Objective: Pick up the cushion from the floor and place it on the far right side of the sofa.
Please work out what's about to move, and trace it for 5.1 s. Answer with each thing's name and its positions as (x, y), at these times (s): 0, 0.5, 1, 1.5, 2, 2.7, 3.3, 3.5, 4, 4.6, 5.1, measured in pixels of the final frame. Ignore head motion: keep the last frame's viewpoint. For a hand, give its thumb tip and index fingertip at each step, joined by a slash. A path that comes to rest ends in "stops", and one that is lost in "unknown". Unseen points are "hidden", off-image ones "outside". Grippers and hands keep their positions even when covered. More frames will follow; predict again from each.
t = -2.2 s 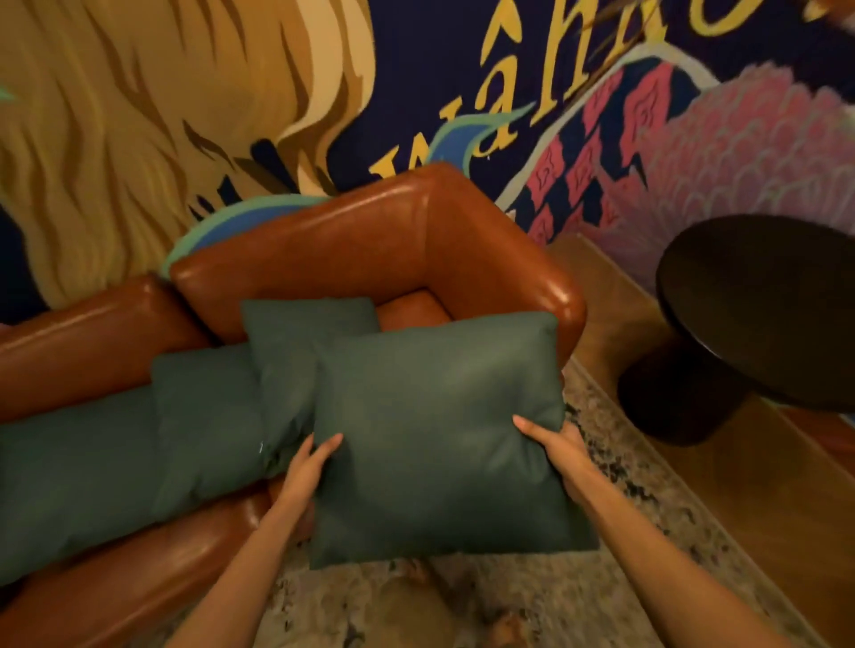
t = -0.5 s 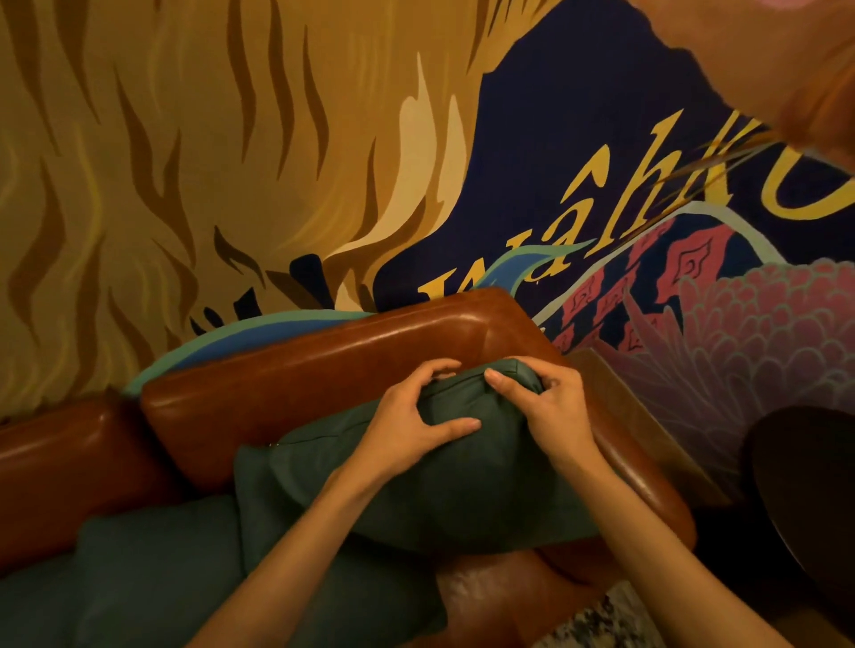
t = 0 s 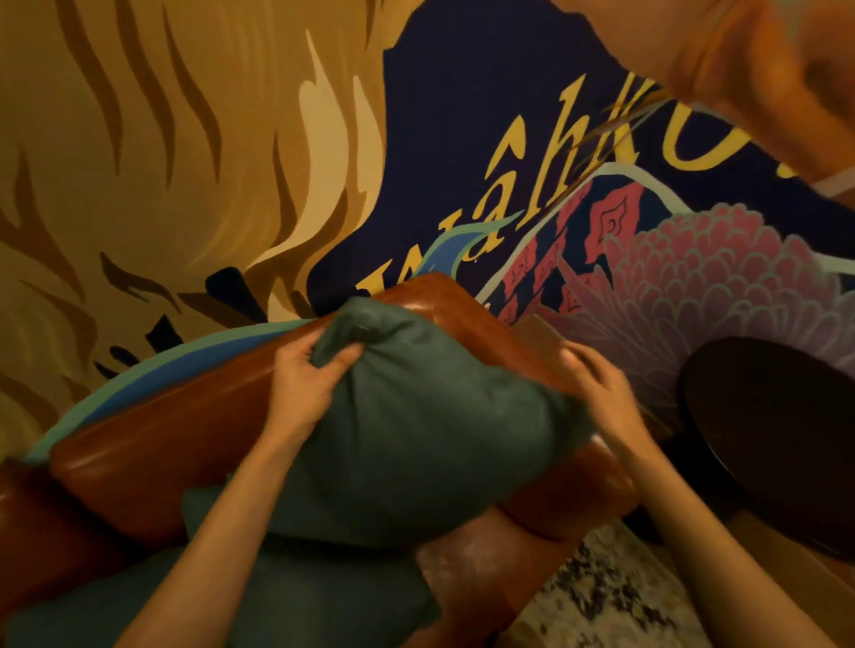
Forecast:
dark green square cushion: (414, 434) (426, 388) (472, 379) (474, 386) (487, 424) (464, 442) stops
dark green square cushion: (327, 588) (327, 588) (327, 588) (327, 588) (327, 588) (327, 588) (327, 588) (327, 588) (300, 573) (315, 576) (307, 597)
left hand: (361, 345)/(360, 327) (319, 335)/(317, 332) (480, 296)/(454, 281) (411, 307)/(410, 314) (424, 320)/(420, 332) (387, 362)/(387, 360) (251, 521)/(259, 528) (233, 605)/(222, 599) (259, 639)/outside (265, 593)/(265, 612) outside
right hand: (563, 351)/(559, 342) (521, 331)/(517, 331) (471, 330)/(479, 334) (572, 400)/(571, 410) (585, 427)/(593, 441) (548, 459)/(560, 466) (430, 486)/(422, 492) (411, 527)/(403, 537) (376, 592)/(376, 602) (420, 576)/(447, 583) (369, 539)/(385, 540)

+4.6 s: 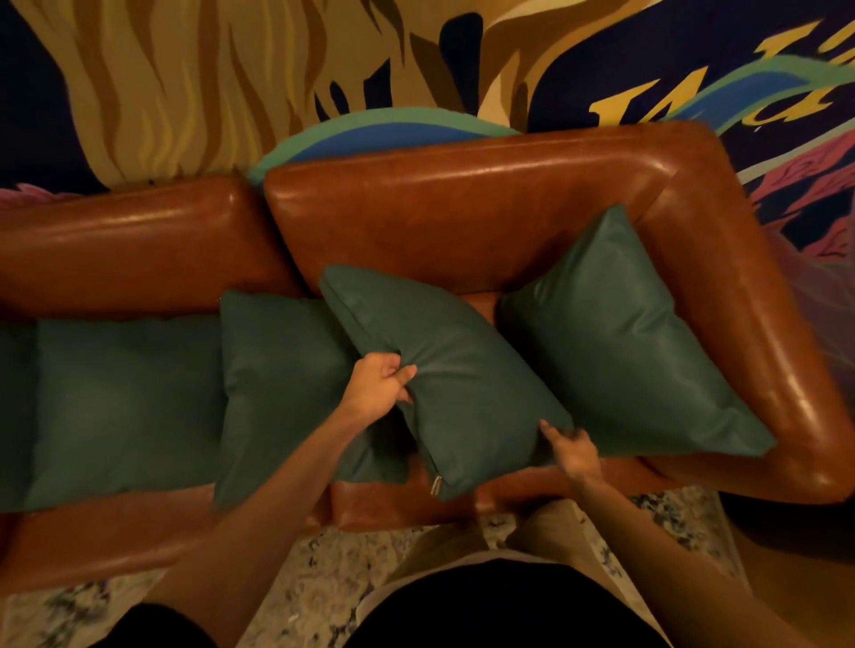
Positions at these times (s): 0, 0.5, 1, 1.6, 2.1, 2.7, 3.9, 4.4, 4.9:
dark green square cushion: (625, 347) (625, 347) (625, 347) (625, 347) (625, 347) (625, 347) (651, 345) (608, 303) (601, 295)
dark green square cushion: (448, 381) (445, 394) (478, 357) (511, 375) (532, 369) (547, 399) (572, 321) stops
left hand: (410, 372)/(405, 385) (388, 439)/(386, 472) (335, 264)/(333, 272) (383, 248)/(382, 247) (424, 254)/(419, 259) (475, 282)/(466, 287) (641, 235)/(608, 214) (551, 203)/(540, 197) (524, 198)/(511, 194)
right hand: (533, 431)/(549, 449) (514, 379)/(523, 387) (557, 379)/(576, 334) (661, 412)/(653, 385) (702, 402)/(680, 397) (640, 470)/(628, 475) (754, 417)/(742, 421) (721, 348)/(715, 351) (730, 324)/(715, 335)

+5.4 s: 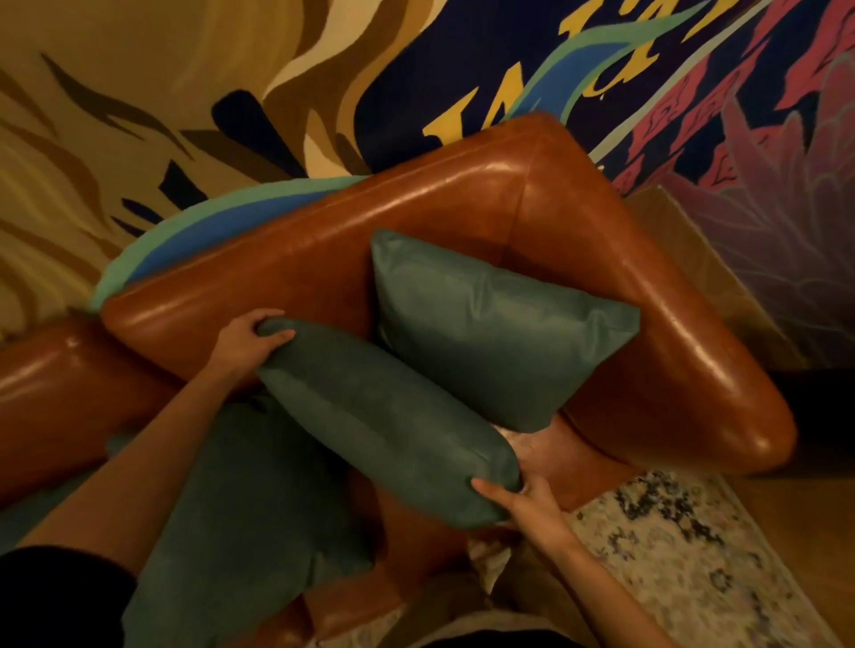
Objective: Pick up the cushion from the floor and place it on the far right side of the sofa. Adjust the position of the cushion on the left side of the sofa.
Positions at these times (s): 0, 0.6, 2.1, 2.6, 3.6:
dark green square cushion: (387, 421) (390, 400) (410, 397) (410, 397) hidden
left hand: (293, 331)/(286, 314) (287, 315)/(268, 299) (224, 640)/(242, 632) outside outside
right hand: (473, 488)/(482, 467) (494, 400)/(501, 396) (325, 578)/(336, 611) outside outside

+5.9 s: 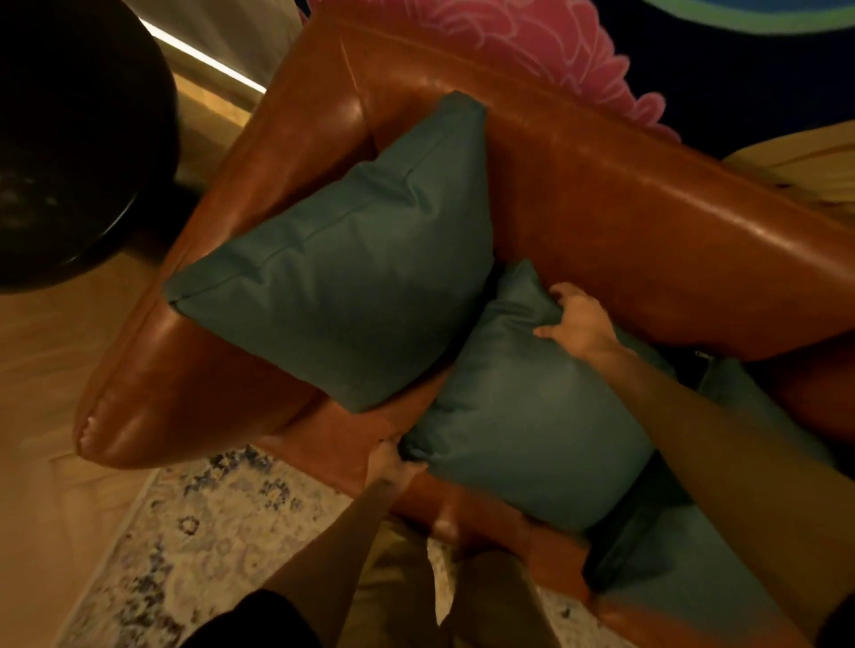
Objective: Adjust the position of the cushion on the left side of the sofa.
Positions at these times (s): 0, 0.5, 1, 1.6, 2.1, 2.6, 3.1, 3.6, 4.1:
dark green square cushion: (534, 414) (578, 417) (722, 391) (637, 359) (626, 320) (626, 320) (626, 320) (653, 355) (605, 380)
dark green square cushion: (354, 261) (354, 261) (354, 261) (353, 277) (350, 282) (390, 268) (424, 258) (535, 212) (535, 212)
left hand: (425, 461)/(406, 437) (450, 488)/(424, 464) (512, 388)/(498, 352) (237, 264)/(201, 243) (222, 263)/(203, 279) (258, 225)/(245, 230) (308, 191)/(291, 201) (495, 286)/(477, 280) (459, 317)/(454, 317)
right hand: (534, 334)/(552, 292) (602, 272)/(623, 267) (781, 320)/(779, 316) (606, 230)/(619, 221) (458, 111)/(480, 135) (542, 130)/(535, 204) (580, 160)/(570, 207) (782, 265)/(791, 270) (768, 273)/(761, 280)

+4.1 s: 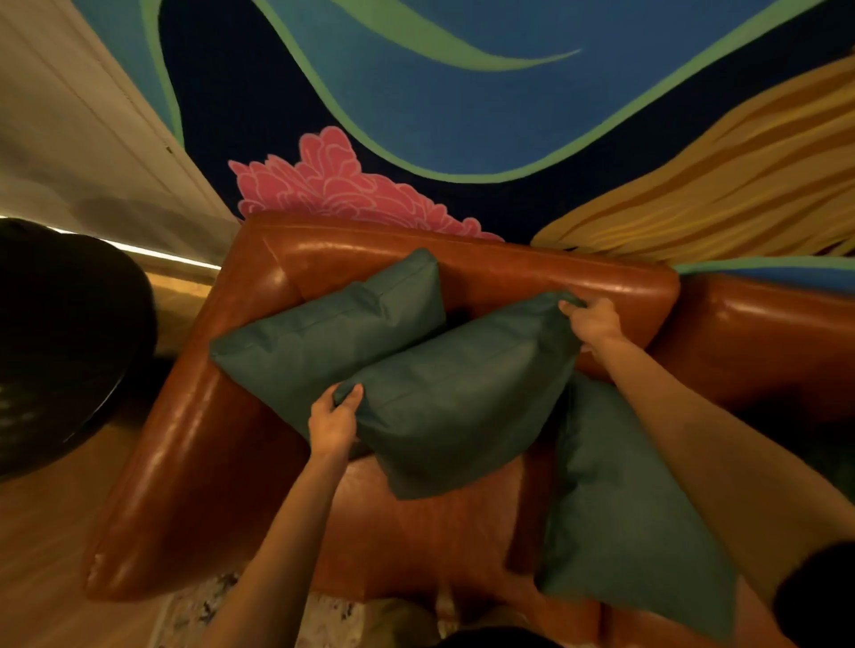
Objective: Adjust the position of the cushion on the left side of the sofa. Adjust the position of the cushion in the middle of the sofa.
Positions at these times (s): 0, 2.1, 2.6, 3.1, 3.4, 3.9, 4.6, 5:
dark green square cushion: (631, 508) (631, 508) (631, 508) (648, 506) (684, 518) (764, 540) (724, 512) (731, 533)
dark green square cushion: (461, 398) (431, 390) stops
right hand: (556, 304)/(563, 309) outside unknown

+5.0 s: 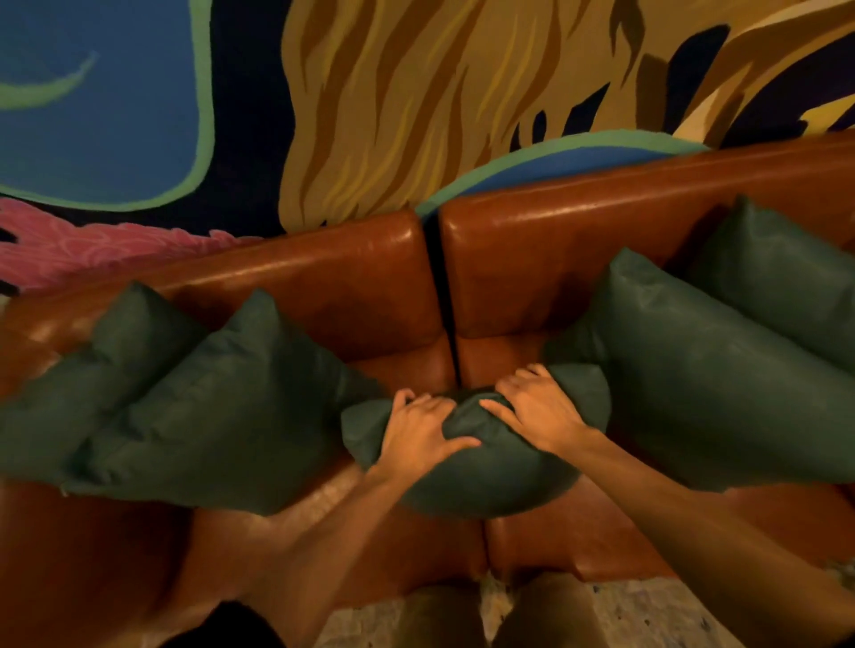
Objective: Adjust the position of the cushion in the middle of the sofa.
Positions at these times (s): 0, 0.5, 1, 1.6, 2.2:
dark green square cushion: (477, 448) (478, 431) (453, 334) (454, 326) (452, 324)
left hand: (482, 439)/(450, 417) (430, 422)/(419, 383) (392, 310)/(384, 264) (435, 350)/(444, 344) (418, 311)/(364, 297)
right hand: (480, 394)/(505, 401) (552, 410)/(558, 377) (528, 291)/(526, 249) (491, 328)/(495, 325) (502, 268)/(528, 278)

